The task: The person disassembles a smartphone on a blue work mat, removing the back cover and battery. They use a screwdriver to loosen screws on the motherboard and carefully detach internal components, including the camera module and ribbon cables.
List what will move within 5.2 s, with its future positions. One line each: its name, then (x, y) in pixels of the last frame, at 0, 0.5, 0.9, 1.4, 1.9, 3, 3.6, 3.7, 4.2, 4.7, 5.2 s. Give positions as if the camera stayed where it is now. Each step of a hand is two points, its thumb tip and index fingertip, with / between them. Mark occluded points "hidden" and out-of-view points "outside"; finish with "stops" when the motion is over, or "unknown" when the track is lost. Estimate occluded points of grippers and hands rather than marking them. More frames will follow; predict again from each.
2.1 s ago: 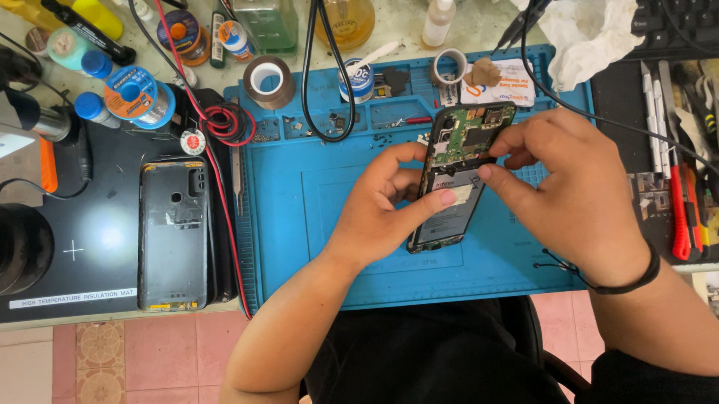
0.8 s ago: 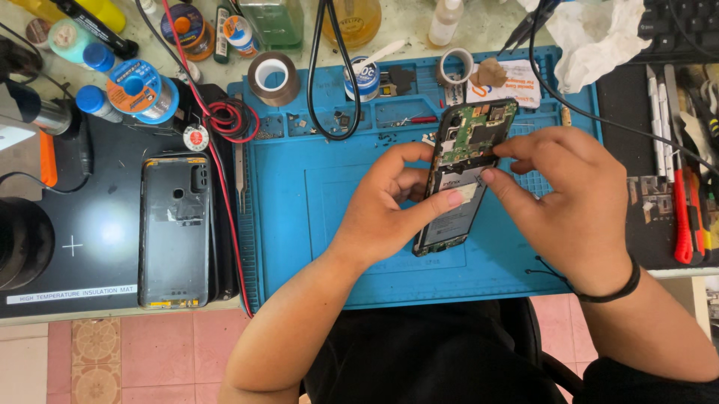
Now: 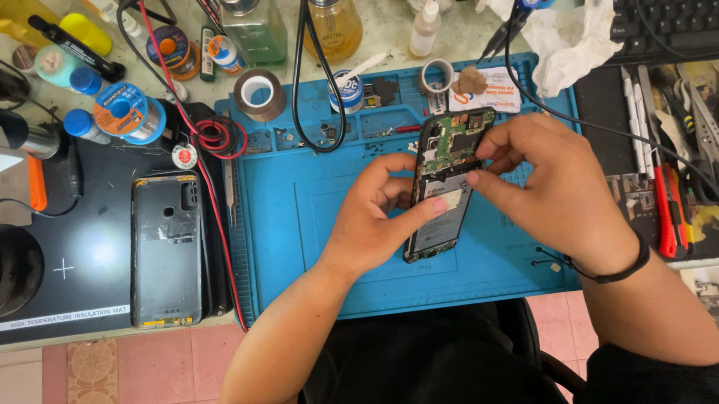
left hand: (439, 207)/(426, 167) (440, 207)/(427, 167) (440, 206)/(427, 168) (440, 209)/(427, 169) (441, 210)/(428, 170) (440, 208)/(427, 169) (435, 204)/(422, 166) (433, 201)/(420, 164) stops
right hand: (472, 180)/(489, 155) (473, 179)/(490, 157) (473, 180)/(488, 160) (477, 179)/(491, 159) (482, 174)/(493, 157) (481, 182)/(499, 169) (473, 188)/(486, 173) (471, 187)/(484, 174) (473, 190)/(490, 162) (470, 190)/(483, 173) (470, 188)/(481, 174)

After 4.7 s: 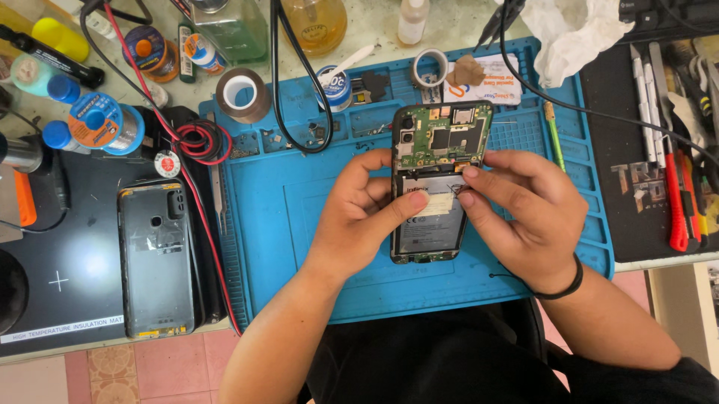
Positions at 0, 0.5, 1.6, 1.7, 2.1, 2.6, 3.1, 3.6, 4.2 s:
opened smartphone with exposed motherboard: (436, 180) (438, 181) (436, 184) (435, 185) (432, 189) (418, 230) (411, 223) (398, 223) (398, 223)
silver precision screwdriver: (512, 208) (512, 208) (512, 208) (512, 208) (512, 208) (528, 211) (553, 187) (520, 194) (486, 191)
left hand: (417, 200)/(406, 159) (418, 203)/(409, 162) (418, 203)/(408, 161) (417, 204)/(408, 162) (409, 198)/(409, 148) (434, 254)/(431, 181) (402, 270)/(415, 180) (390, 269)/(409, 174) (385, 266)/(410, 175)
right hand: (462, 193)/(475, 176) (462, 191)/(472, 176) (461, 193)/(471, 174) (458, 194)/(470, 173) (518, 163)/(545, 142) (533, 224)/(536, 202) (568, 203)/(568, 180) (536, 198)/(537, 184) (498, 193)/(500, 178)

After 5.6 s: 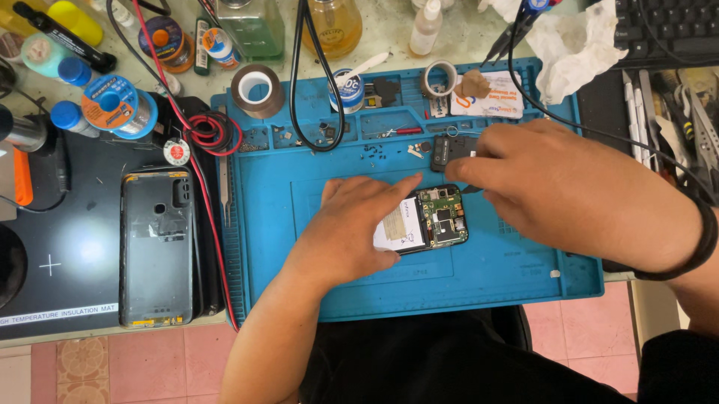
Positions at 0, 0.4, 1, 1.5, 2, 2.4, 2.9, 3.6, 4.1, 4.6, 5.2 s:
silver precision screwdriver: (474, 187) (477, 187) (493, 179) (500, 158) (490, 167) (484, 169) (493, 156) (513, 143) (505, 191) (528, 190) (509, 217)
left hand: (392, 260)/(418, 177) (394, 260)/(417, 193) (414, 252)/(411, 205) (416, 206)/(404, 183) (419, 200)/(407, 184) (415, 194)/(406, 186) (359, 172)/(355, 164) (364, 155)/(348, 141) (430, 212)/(423, 195) (421, 191)/(415, 187) (413, 256)/(422, 183)
right hand: (479, 199)/(447, 167) (486, 197)/(477, 163) (495, 191)/(490, 169) (514, 159)/(510, 142) (509, 162)/(504, 154) (504, 162)/(501, 155) (508, 152)/(507, 144) (520, 141)/(527, 138) (506, 198)/(517, 185) (527, 187)/(539, 173) (513, 231)/(518, 219)

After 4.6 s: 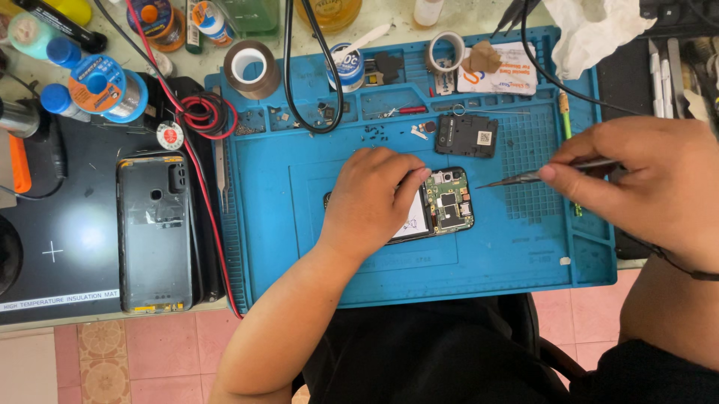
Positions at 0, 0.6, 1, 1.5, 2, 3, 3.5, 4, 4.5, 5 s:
opened smartphone with exposed motherboard: (401, 209) (404, 202) (403, 207) (444, 170) (436, 169) (421, 193) (412, 209) stops
silver precision screwdriver: (544, 174) (522, 202) (521, 194) (522, 202) (524, 210) (524, 210) (552, 185) (510, 196) (468, 198) (464, 197)
left hand: (426, 174)/(421, 170) (417, 242)/(428, 165) (422, 242)/(429, 152) (458, 209)/(424, 115) (431, 181)/(426, 140) (412, 236)/(413, 140) (406, 251)/(439, 158) stops
right hand: (543, 171)/(557, 155) (526, 217)/(531, 204) (505, 212)/(511, 194) (473, 204)/(465, 178) (480, 167)/(479, 155) (504, 214)/(534, 187) (548, 203)/(559, 183) (521, 210)/(522, 190) (479, 209)/(495, 192) (478, 206)/(496, 191)

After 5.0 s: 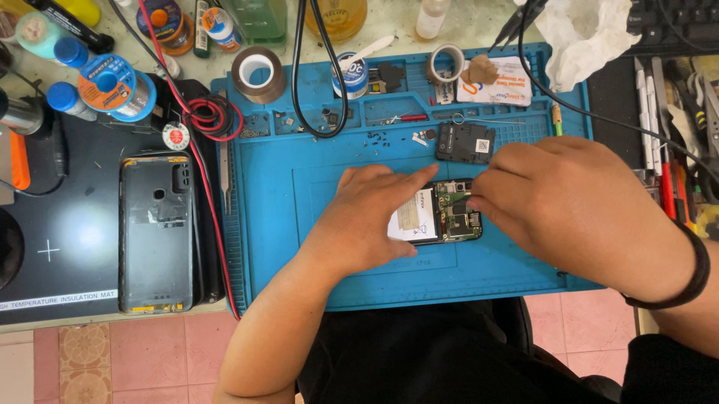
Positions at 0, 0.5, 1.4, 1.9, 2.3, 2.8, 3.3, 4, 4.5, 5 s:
silver precision screwdriver: (465, 201) hidden hidden hidden hidden (491, 184) (489, 147) (494, 133) (497, 130) (505, 123)
left hand: (410, 258)/(435, 167) (409, 259)/(435, 164) (392, 164)/(370, 134) (334, 120)/(319, 127) (350, 126)/(335, 128) (386, 152)/(371, 138) (409, 180)/(395, 137) (357, 159)/(349, 121) (348, 151)/(337, 122) (340, 140)/(332, 123)
right hand: (478, 210)/(494, 196) (465, 211)/(479, 195) (476, 210)/(445, 183) (478, 211)/(453, 190) (467, 209)/(465, 180) (497, 200)/(489, 180) (511, 144)/(511, 131) (510, 130)/(513, 120) (512, 130)/(515, 117) (518, 121)/(525, 113)

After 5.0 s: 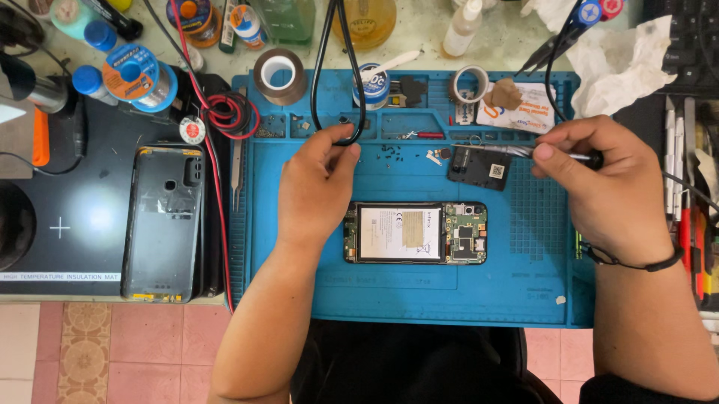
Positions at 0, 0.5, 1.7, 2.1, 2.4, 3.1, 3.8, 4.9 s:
opened smartphone with exposed motherboard: (415, 232) (415, 232) (427, 230) (449, 217) (450, 207) (425, 224) stops
silver precision screwdriver: (526, 153) (533, 152) (546, 240) (546, 238) (546, 238) (578, 244) (576, 248) (522, 249)
left hand: (355, 149)/(349, 130) (367, 148)/(352, 127) (416, 269)/(435, 183) (431, 259)/(443, 179) (435, 247)/(437, 166) (411, 263)/(431, 189) (407, 266)/(428, 198) (407, 266)/(428, 199)
right hand: (540, 153)/(548, 146) (548, 141)/(552, 137) (527, 273)/(533, 254) (523, 272)/(535, 253) (525, 273)/(536, 254) (577, 260)/(589, 242) (602, 262)/(609, 244) (539, 267)/(539, 248)

